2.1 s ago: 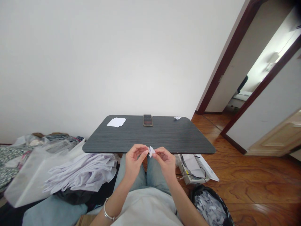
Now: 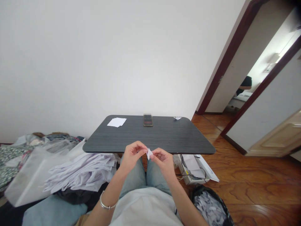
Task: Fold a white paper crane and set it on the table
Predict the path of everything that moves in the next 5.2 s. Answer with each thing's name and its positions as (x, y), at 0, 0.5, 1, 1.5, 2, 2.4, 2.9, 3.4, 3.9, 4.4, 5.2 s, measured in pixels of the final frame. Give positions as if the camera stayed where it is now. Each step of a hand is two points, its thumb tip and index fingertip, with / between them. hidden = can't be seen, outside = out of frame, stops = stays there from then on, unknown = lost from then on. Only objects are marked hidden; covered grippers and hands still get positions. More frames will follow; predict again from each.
left hand: (148, 150)/(146, 151) (144, 147)/(145, 144) (147, 149)/(145, 145) (152, 153)/(148, 152) (151, 152)/(145, 150) (151, 150)/(149, 150) stops

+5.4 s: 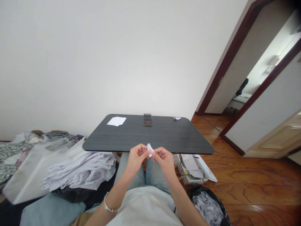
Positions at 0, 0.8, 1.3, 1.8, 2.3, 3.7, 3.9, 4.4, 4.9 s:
white origami paper crane: (150, 150) (150, 149) (152, 150) (154, 154) (155, 156) (155, 155) stops
left hand: (153, 151)/(148, 152) (152, 153)/(151, 152) (152, 152)/(155, 150) (154, 153)/(157, 154) (155, 155)/(158, 154) (156, 157)/(156, 153) (156, 157)/(156, 153) (157, 156)/(156, 152) (158, 155)/(156, 154)
right hand: (152, 153)/(154, 154) (153, 152)/(153, 152) (154, 153)/(154, 151) (158, 152)/(159, 150) (159, 154)/(159, 154) (163, 154)/(160, 156) (163, 154)/(160, 156) (163, 155)/(159, 158) (161, 156)/(157, 158)

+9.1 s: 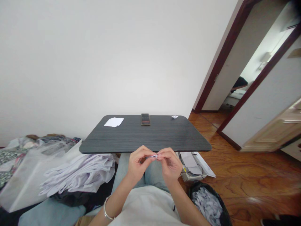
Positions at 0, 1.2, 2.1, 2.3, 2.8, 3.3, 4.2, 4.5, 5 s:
right hand: (159, 155)/(158, 158) (158, 156)/(165, 153) (155, 157)/(156, 162) (155, 158)/(156, 162) (155, 159)/(156, 163) (157, 158)/(157, 162) (157, 155)/(153, 156) stops

